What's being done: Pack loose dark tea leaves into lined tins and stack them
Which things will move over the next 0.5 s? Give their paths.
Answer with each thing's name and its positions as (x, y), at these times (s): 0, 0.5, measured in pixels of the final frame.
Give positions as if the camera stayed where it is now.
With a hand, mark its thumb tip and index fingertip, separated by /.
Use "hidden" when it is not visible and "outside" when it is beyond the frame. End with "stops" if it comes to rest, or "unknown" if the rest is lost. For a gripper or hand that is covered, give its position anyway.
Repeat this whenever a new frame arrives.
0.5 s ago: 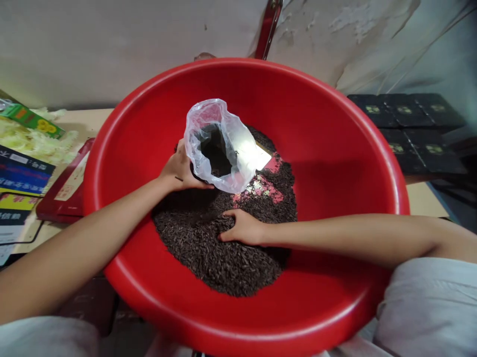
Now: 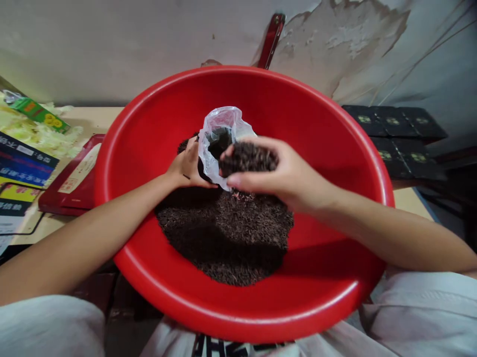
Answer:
right hand: (222, 177)/(217, 164) (207, 222)/(207, 213)

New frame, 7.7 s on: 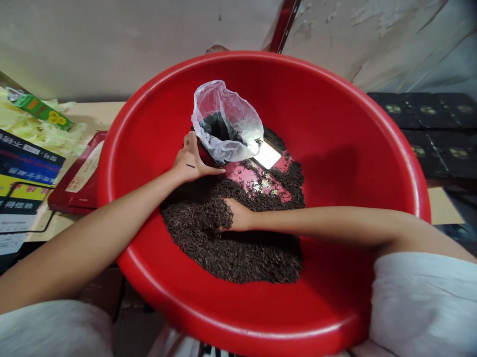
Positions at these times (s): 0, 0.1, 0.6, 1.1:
black rectangular tea tin: (211, 151) (211, 151) (218, 163) hidden
translucent plastic liner bag: (225, 123) (226, 123) (236, 135) hidden
handful of dark tea leaves: (217, 214) (221, 216) (288, 188) (232, 142)
left hand: (221, 172)/(202, 138) (221, 173)/(203, 139) (226, 185)/(216, 134) unknown
right hand: (211, 232)/(211, 222) (214, 237)/(216, 225) (255, 220)/(255, 215) (228, 140)/(227, 121)

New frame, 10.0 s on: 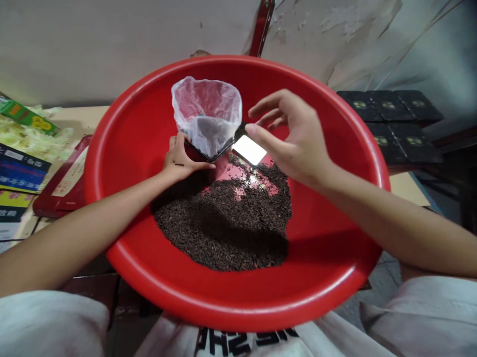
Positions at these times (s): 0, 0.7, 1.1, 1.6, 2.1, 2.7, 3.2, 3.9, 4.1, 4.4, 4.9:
black rectangular tea tin: (206, 151) (221, 163) stops
translucent plastic liner bag: (208, 117) (216, 120) (218, 122) (217, 121) (211, 123) (212, 126) (212, 136) (214, 142) (224, 140) (223, 143) (218, 152)
right hand: (247, 127)/(246, 116) (230, 137)/(237, 138) (245, 115)/(245, 118) (248, 114)/(250, 111) (231, 146)/(236, 147) (220, 151)/(222, 140) (215, 148)/(217, 152) (215, 153)/(218, 140) (225, 137)/(224, 133) (221, 146)/(218, 146) (221, 148)/(213, 135)

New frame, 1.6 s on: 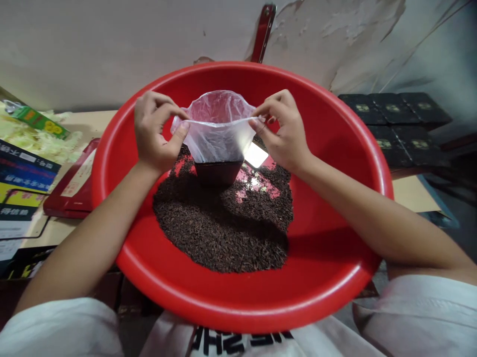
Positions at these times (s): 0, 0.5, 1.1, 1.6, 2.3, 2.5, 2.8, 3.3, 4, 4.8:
translucent plastic liner bag: (218, 126) (212, 127) (214, 130) (214, 139) (216, 145) (225, 144) (224, 147) (220, 155) (220, 148) (225, 155)
left hand: (186, 125)/(185, 118) (199, 154)/(203, 143) (213, 150)/(206, 139) (207, 150)/(210, 146) (207, 154)/(208, 149) (217, 159)/(219, 153) (223, 162)/(225, 162) (211, 150)/(210, 149) (219, 176)/(218, 144) (221, 171)/(220, 149)
right hand: (248, 119)/(250, 116) (233, 149)/(237, 150) (221, 154)/(223, 143) (217, 151)/(218, 155) (217, 156)/(220, 143) (227, 141)/(226, 136) (222, 149)/(220, 149) (222, 151)/(214, 138) (222, 176)/(207, 155) (252, 165)/(251, 165)

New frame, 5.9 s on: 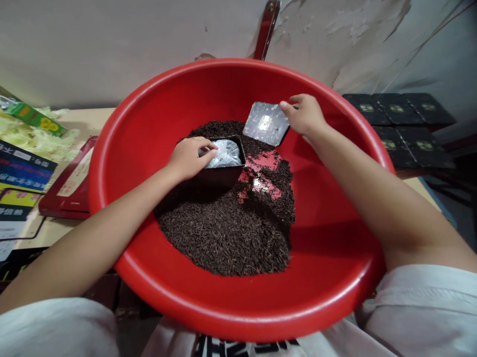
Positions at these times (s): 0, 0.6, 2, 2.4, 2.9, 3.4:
black tin lid with gold emblem and shiny underside: (266, 123) (224, 130) (216, 152) (227, 151) (230, 151) (226, 155)
left hand: (214, 152)/(217, 152) (200, 136)/(206, 143) (203, 125)/(204, 143) (235, 155)/(223, 130) (238, 153)/(226, 133) (241, 131)/(226, 142)
right hand: (280, 104)/(281, 107) (243, 105)/(240, 126) (214, 129)/(218, 139) (222, 121)/(223, 139) (222, 187)/(226, 141) (216, 185)/(222, 148)

